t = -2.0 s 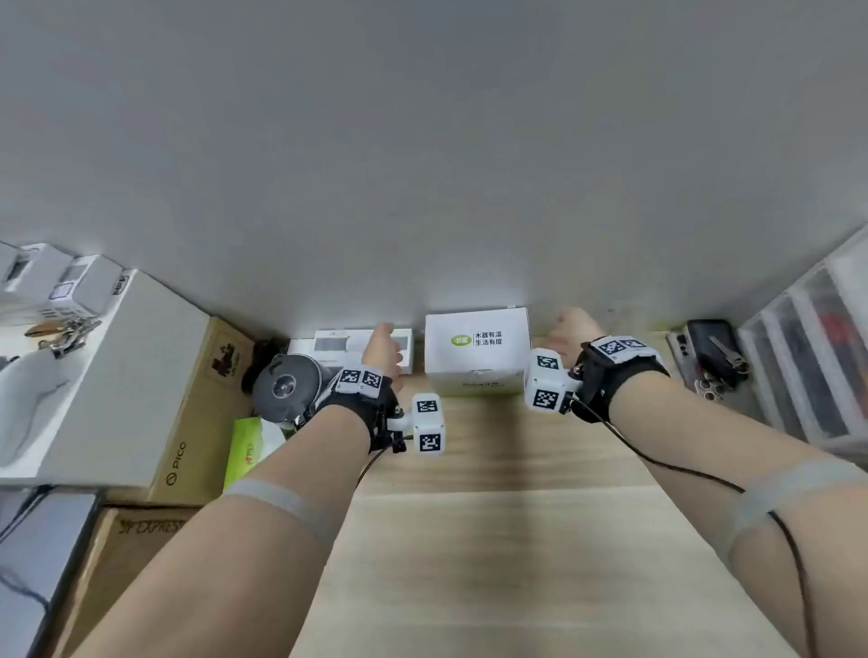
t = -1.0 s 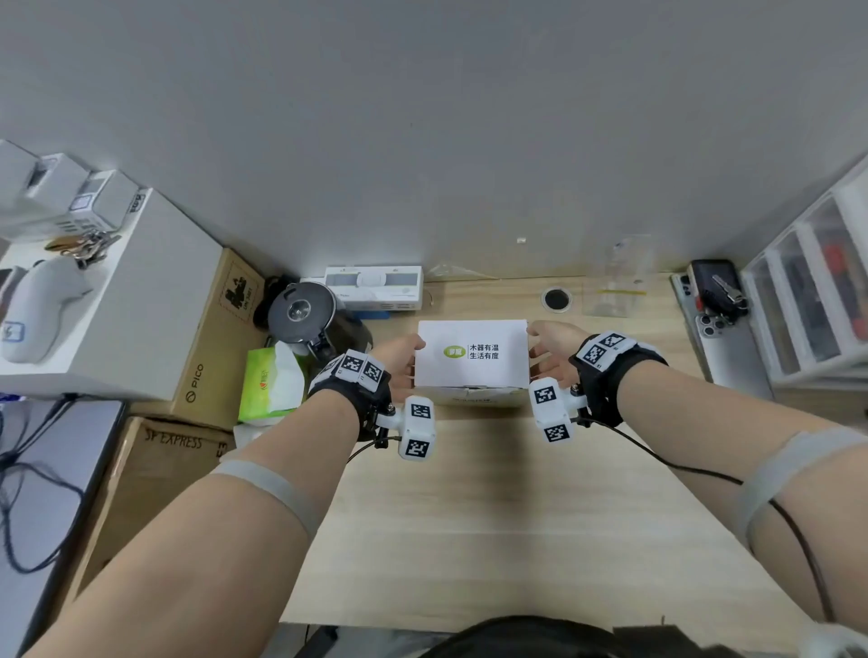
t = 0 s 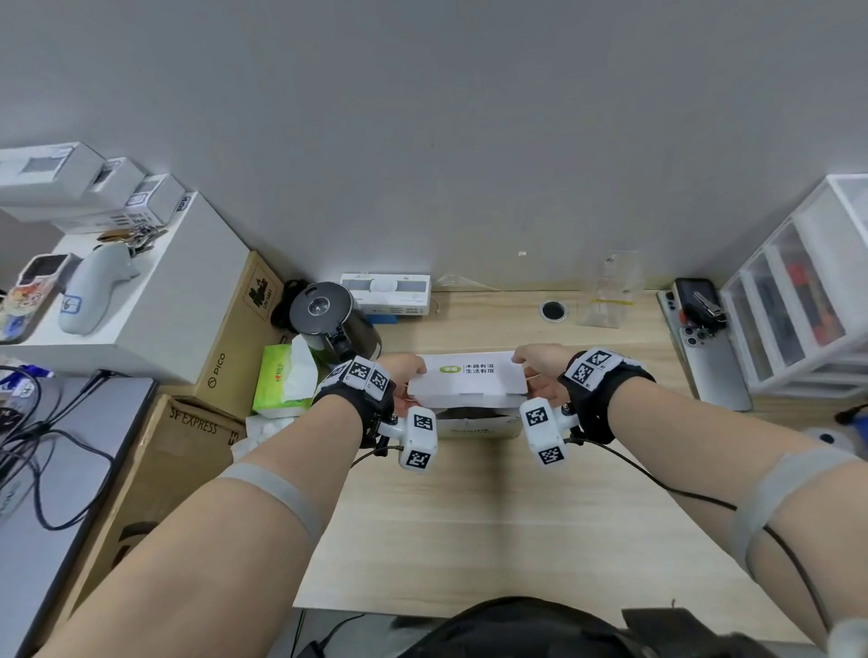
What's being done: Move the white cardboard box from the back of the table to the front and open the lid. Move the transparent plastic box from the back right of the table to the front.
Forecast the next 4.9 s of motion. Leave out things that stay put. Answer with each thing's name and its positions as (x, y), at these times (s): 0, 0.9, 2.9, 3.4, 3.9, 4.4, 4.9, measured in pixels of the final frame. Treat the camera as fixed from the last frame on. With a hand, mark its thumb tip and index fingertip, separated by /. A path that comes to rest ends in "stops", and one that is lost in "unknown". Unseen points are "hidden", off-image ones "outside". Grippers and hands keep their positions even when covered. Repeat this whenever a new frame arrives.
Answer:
transparent plastic box: (610, 292) (610, 292) (610, 292) (610, 292) (624, 286) (562, 327) (442, 416)
left hand: (424, 375)/(420, 383) (478, 366)/(436, 375) unknown
right hand: (516, 363)/(519, 373) (493, 365)/(525, 343) (514, 375)/(522, 385) (585, 294)/(591, 297) (610, 300)/(620, 307) (578, 254)/(590, 269) (475, 327)/(475, 331)

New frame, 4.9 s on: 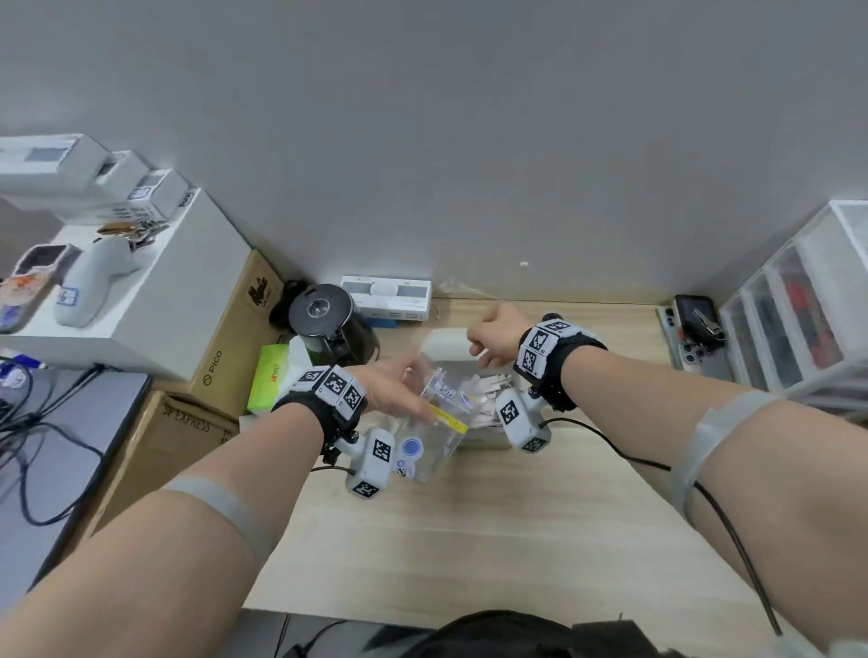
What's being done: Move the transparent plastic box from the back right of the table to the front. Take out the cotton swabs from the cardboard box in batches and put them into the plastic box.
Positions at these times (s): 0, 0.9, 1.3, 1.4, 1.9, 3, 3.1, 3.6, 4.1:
transparent plastic box: (437, 425) (412, 472) (415, 473) (415, 472) (418, 470) (427, 429) (432, 428) (425, 442) (419, 451)
bunch of cotton swabs: hidden hidden hidden hidden (436, 398) (456, 371) (453, 388) (437, 414) (424, 424)
left hand: (437, 425)/(426, 386) (392, 469)/(398, 427) (398, 462)/(404, 426) (398, 462)/(405, 427) (396, 465)/(400, 426) (419, 446)/(416, 393) (425, 446)/(424, 391) (418, 450)/(419, 396) (408, 459)/(408, 409)
right hand: (474, 336)/(473, 340) (470, 419)/(461, 388) (470, 414)/(460, 394) (472, 416)/(462, 394) (477, 420)/(471, 409) (491, 370)/(488, 361) (485, 378)/(487, 371) (470, 407)/(438, 389) (484, 375)/(470, 371)

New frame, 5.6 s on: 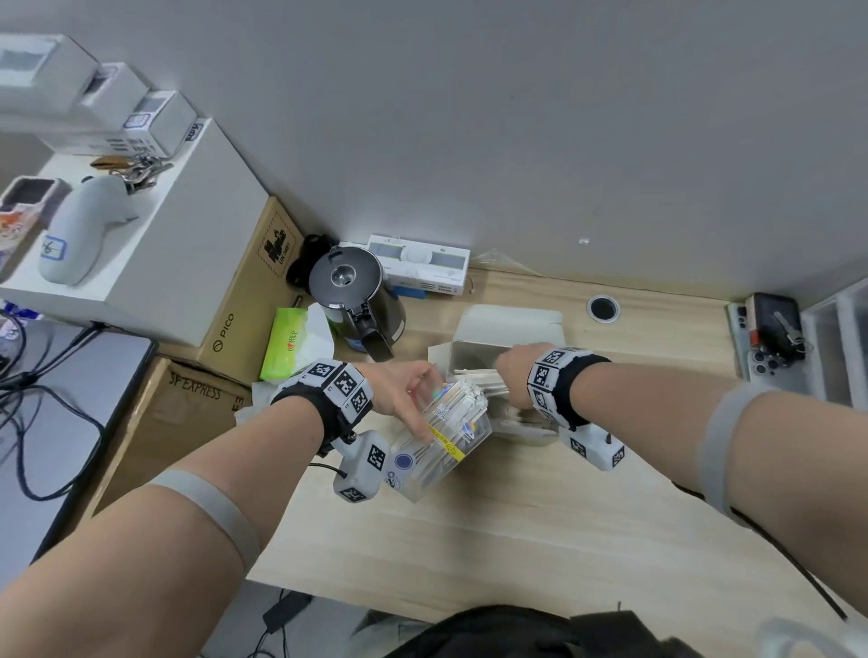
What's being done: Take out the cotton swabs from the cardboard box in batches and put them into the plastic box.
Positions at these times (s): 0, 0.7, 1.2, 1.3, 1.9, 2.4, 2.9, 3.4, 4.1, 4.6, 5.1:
bunch of cotton swabs: (480, 381) (498, 383) (471, 419) (471, 417) (465, 415) (455, 422) (442, 416) (443, 413) (453, 417) stops
left hand: (430, 446)/(434, 402) (439, 449)/(445, 391) (445, 459)/(450, 395) (442, 465)/(444, 399) (440, 455)/(438, 394) (436, 456)/(437, 397) (418, 461)/(426, 403) (421, 457)/(420, 398) (430, 465)/(431, 406) (429, 465)/(451, 387) (421, 454)/(444, 404)
right hand: (524, 394)/(524, 389) (541, 376)/(534, 374) (514, 417)/(485, 390) (517, 415)/(474, 379) (501, 406)/(461, 373) (486, 406)/(481, 400) (517, 356)/(518, 359) (485, 383)/(493, 385) (480, 380)/(461, 373) (528, 396)/(527, 388) (525, 419)/(518, 406)

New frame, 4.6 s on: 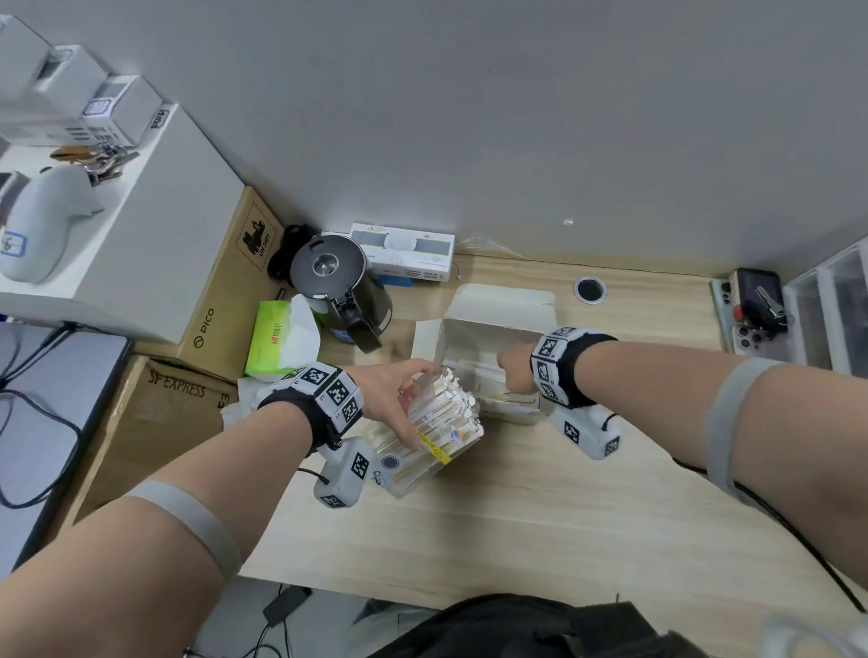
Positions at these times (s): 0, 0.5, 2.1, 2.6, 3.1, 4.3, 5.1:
left hand: (420, 453)/(440, 374) (413, 442)/(433, 392) (419, 444)/(437, 396) (422, 440)/(440, 395) (424, 441)/(440, 395) (428, 446)/(431, 380) (436, 451)/(433, 366)
right hand: (517, 380)/(516, 373) (515, 403)/(508, 391) (501, 391)/(500, 397) (490, 398)/(486, 400) (491, 394)/(478, 399) (522, 371)/(509, 371) (460, 373)/(461, 361)

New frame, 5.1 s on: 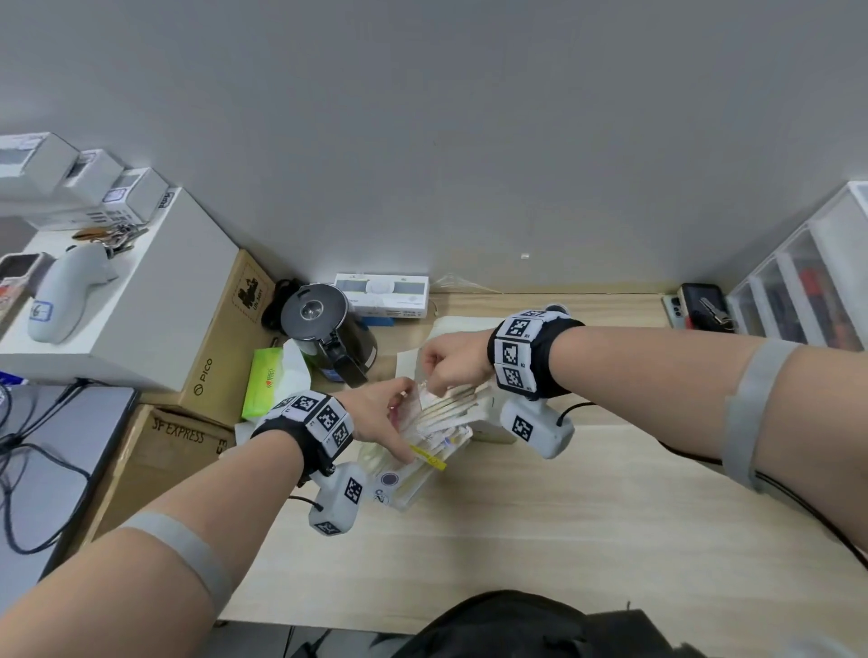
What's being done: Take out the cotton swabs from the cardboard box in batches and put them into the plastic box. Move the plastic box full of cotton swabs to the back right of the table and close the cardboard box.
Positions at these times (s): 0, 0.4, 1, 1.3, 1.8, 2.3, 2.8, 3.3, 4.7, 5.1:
transparent plastic box: (419, 456) (434, 438) (428, 449) (459, 453) (630, 403) (604, 299) (598, 285) (612, 292) (603, 291) (603, 291)
left hand: (417, 466)/(413, 392) (431, 450)/(425, 384) (419, 464)/(429, 406) (448, 464)/(463, 411) (448, 377)/(440, 371) (605, 308)/(598, 302) (596, 296)/(574, 273) (488, 308)/(496, 304) (439, 379)/(423, 366) (432, 356)/(406, 327)
right hand: (432, 391)/(432, 381) (412, 346)/(416, 347) (435, 450)/(437, 388) (468, 450)/(465, 405) (638, 406)/(627, 363) (628, 319)/(625, 281) (618, 296)/(630, 257) (594, 315)/(605, 295) (523, 368)/(522, 369) (521, 343)/(543, 321)

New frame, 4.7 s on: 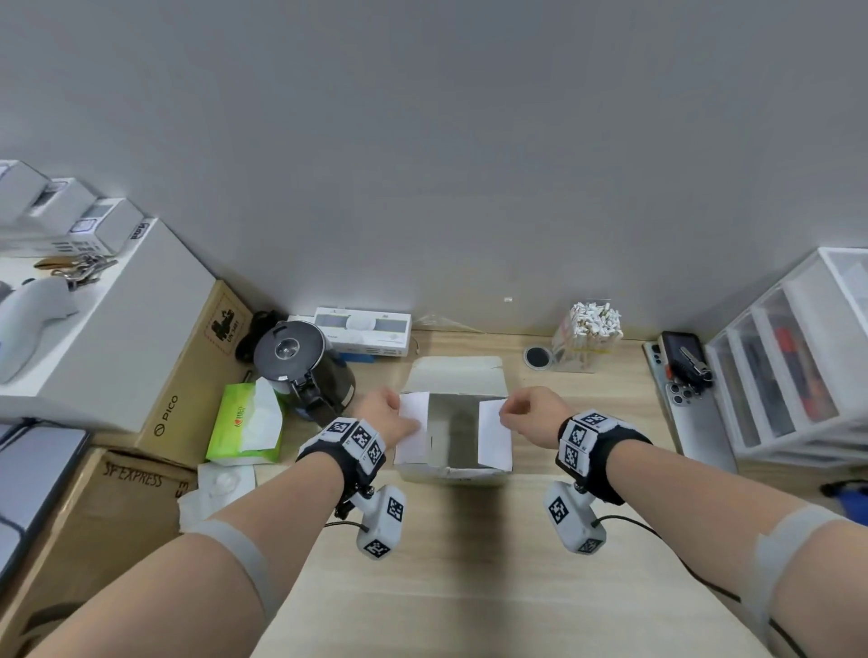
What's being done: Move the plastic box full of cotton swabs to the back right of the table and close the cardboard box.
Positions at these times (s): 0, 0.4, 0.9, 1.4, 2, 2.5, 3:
white cardboard box: (454, 427) (457, 423) (462, 413) (458, 432) (456, 425) (463, 416) (473, 347)
left hand: (416, 426)/(400, 412) (410, 401)/(386, 368) (412, 377)/(410, 356) (414, 432)/(419, 397) (420, 465)/(411, 428) (423, 450)/(417, 420) (427, 369)/(426, 353)
right hand: (503, 418)/(502, 419) (501, 390)/(524, 366) (488, 360)/(505, 346) (484, 436)/(487, 407) (488, 459)/(495, 426) (496, 454)/(500, 423) (521, 384)/(510, 366)

